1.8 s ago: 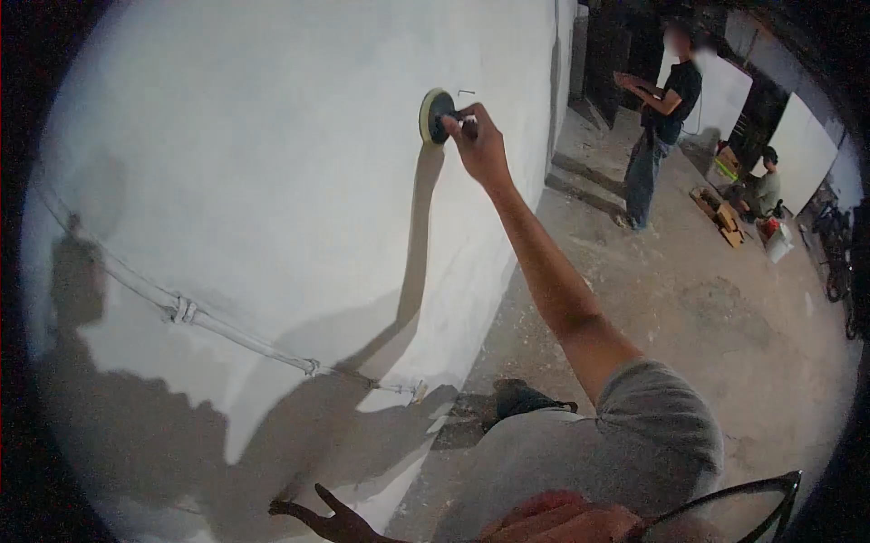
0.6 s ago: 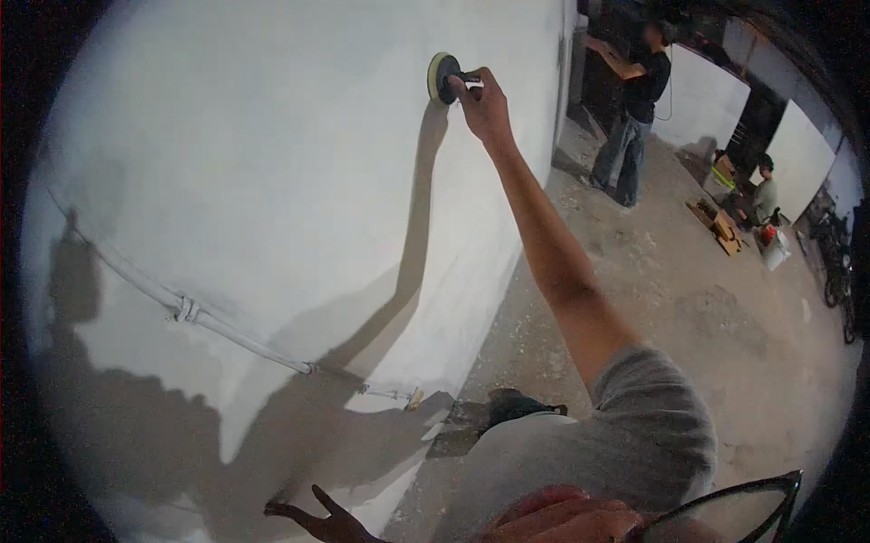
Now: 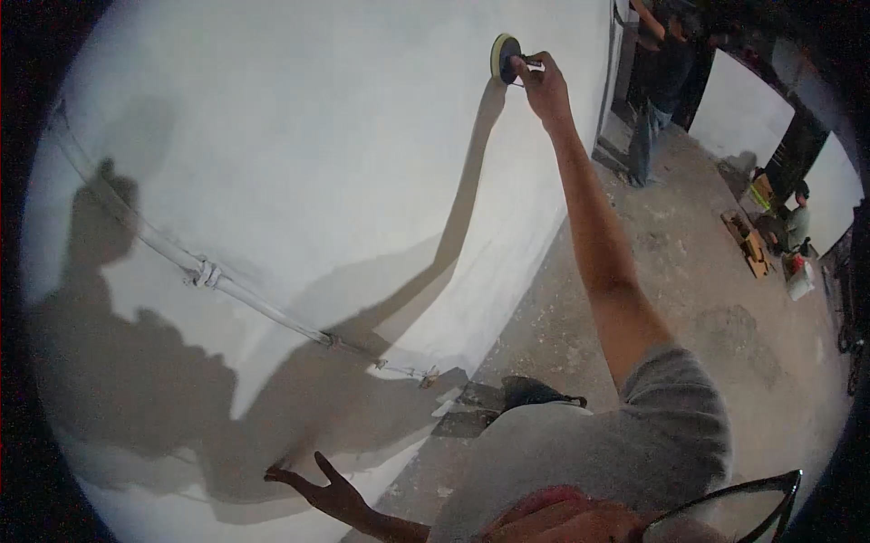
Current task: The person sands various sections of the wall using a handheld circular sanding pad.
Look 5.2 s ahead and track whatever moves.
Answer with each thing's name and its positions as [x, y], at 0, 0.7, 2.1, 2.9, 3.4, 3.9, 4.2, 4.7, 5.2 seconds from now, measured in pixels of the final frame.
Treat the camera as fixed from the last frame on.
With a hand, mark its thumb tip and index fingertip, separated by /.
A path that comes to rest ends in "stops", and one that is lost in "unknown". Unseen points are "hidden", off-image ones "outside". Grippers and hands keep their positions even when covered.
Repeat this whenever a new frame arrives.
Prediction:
round black and yellow sanding pad: [506, 60] [514, 37] [530, 41] [535, 52] [513, 40] [509, 12] [492, 6] outside outside
left hand: [311, 458]/[268, 468] [354, 412]/[302, 426] [348, 419]/[300, 434] [344, 421]/[296, 435] [342, 408]/[295, 425] [337, 396]/[290, 415] [336, 373]/[286, 388] [336, 384]/[286, 403] [340, 393]/[287, 411]
right hand: [513, 62]/[527, 66] [519, 39]/[530, 48] [538, 39]/[545, 48] [541, 49]/[546, 61] [523, 35]/[532, 47] [515, 6]/[524, 17] outside/[508, 11] outside outside/[494, 5]

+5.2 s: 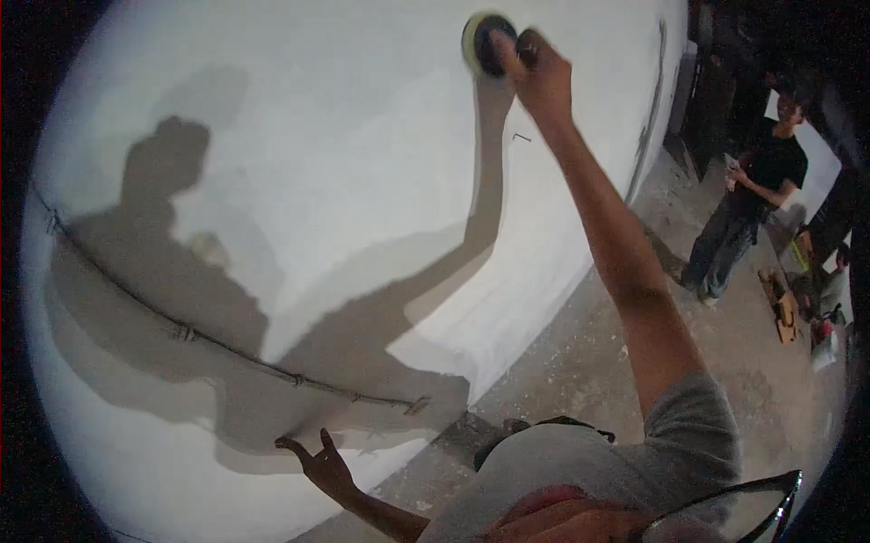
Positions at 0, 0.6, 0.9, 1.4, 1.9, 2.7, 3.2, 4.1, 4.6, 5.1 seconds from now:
round black and yellow sanding pad: [489, 45] [467, 40] [466, 64] [436, 97] [411, 140] [353, 437] [308, 436] [270, 454] [272, 453] [229, 473]
left hand: [322, 432]/[275, 438] [318, 434]/[272, 440] [320, 437]/[274, 442] [320, 442]/[273, 447] [322, 441]/[276, 447] [386, 460]/[340, 459] [344, 495]/[319, 484] [305, 478]/[294, 473] [285, 460]/[281, 453] [241, 477]/[229, 472]
right hand: [491, 44]/[513, 52] [466, 31]/[495, 40] [464, 45]/[491, 57] [433, 77]/[458, 83] [408, 128]/[430, 127] [363, 434]/[362, 439] [321, 453]/[321, 435] [295, 465]/[277, 458] [348, 469]/[339, 453] [518, 450]/[524, 443]

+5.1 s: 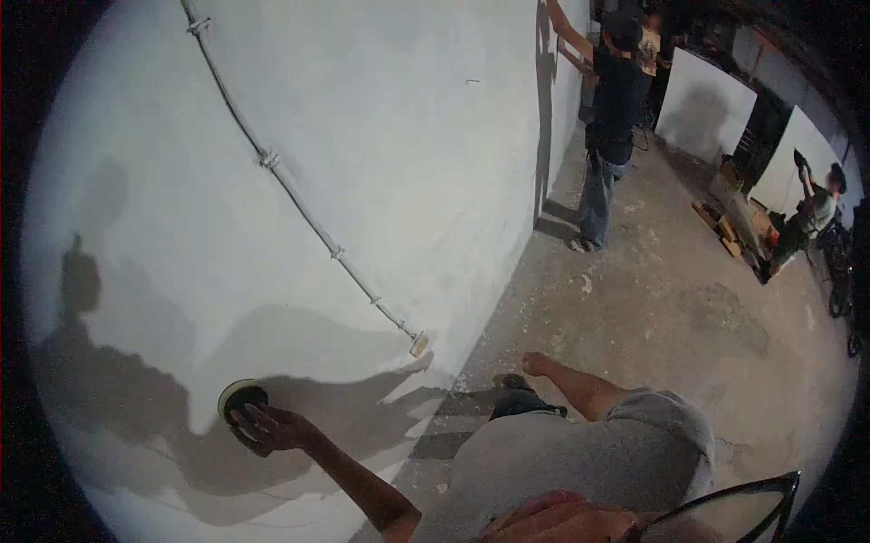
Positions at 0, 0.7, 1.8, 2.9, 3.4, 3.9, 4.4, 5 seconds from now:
round black and yellow sanding pad: [243, 403] [238, 409] [194, 448] [223, 474] outside outside outside outside
left hand: [259, 406]/[243, 401] [252, 412]/[237, 414] [196, 439]/[176, 449] [227, 482]/[203, 492] outside outside outside outside
right hand: [521, 369]/[524, 363] [510, 363]/[516, 360] [521, 364]/[529, 363] [513, 369]/[516, 368] [500, 361]/[510, 358] [559, 366]/[558, 363] [547, 378]/[540, 377] [549, 450]/[542, 451]

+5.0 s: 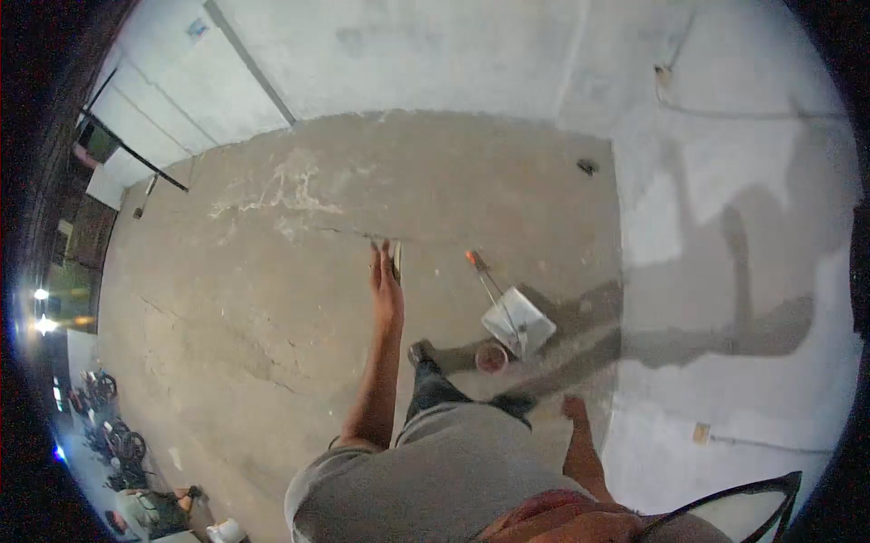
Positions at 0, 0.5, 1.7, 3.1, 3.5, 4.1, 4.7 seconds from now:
round black and yellow sanding pad: [396, 261] [280, 262] [355, 65] [352, 34] [338, 49] [328, 43] [328, 31]
left hand: [382, 260]/[374, 242] [266, 259]/[262, 255] [339, 56]/[347, 61] [350, 29]/[343, 42] [336, 40]/[330, 62] [328, 33]/[321, 54] [328, 22]/[319, 41]
right hand: [559, 401]/[562, 396] [439, 290]/[450, 272] [353, 79]/[364, 57] outside outside outside outside

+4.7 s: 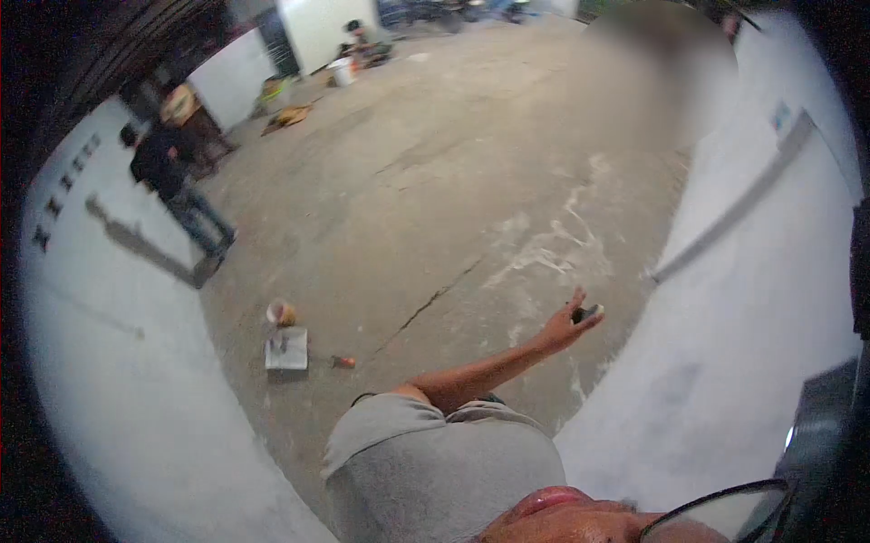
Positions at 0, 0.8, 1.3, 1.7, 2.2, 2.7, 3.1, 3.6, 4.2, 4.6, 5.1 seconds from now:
round black and yellow sanding pad: [587, 315] [658, 509] [719, 494] [722, 489] [725, 483] [711, 489] [700, 500] [698, 495] [693, 484] [686, 483] [677, 482]
left hand: [599, 319]/[581, 295] [663, 510]/[690, 473] [720, 492]/[738, 471] unknown

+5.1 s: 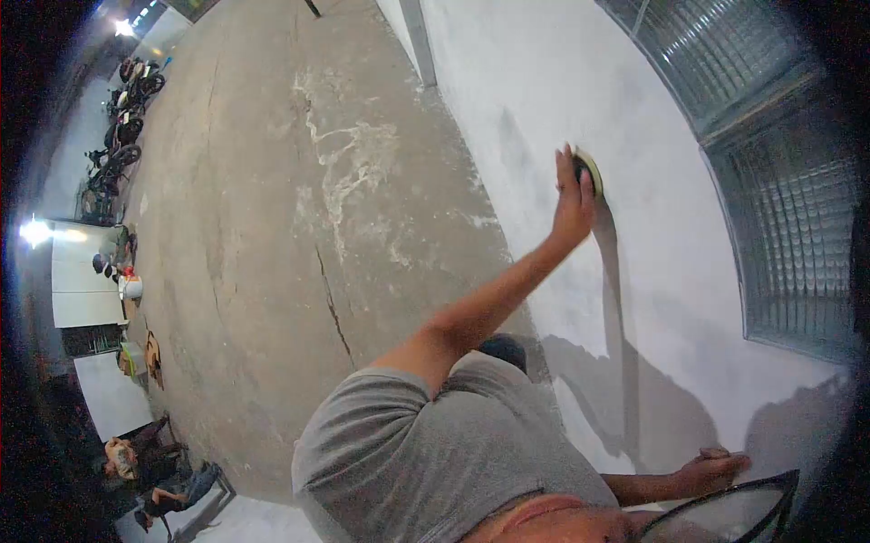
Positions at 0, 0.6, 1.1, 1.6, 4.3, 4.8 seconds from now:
round black and yellow sanding pad: [586, 175] [575, 164] [596, 196] [602, 191] hidden hidden
left hand: [587, 175]/[565, 149] [579, 171]/[558, 149] [595, 194]/[573, 167] [597, 184]/[578, 155] unknown

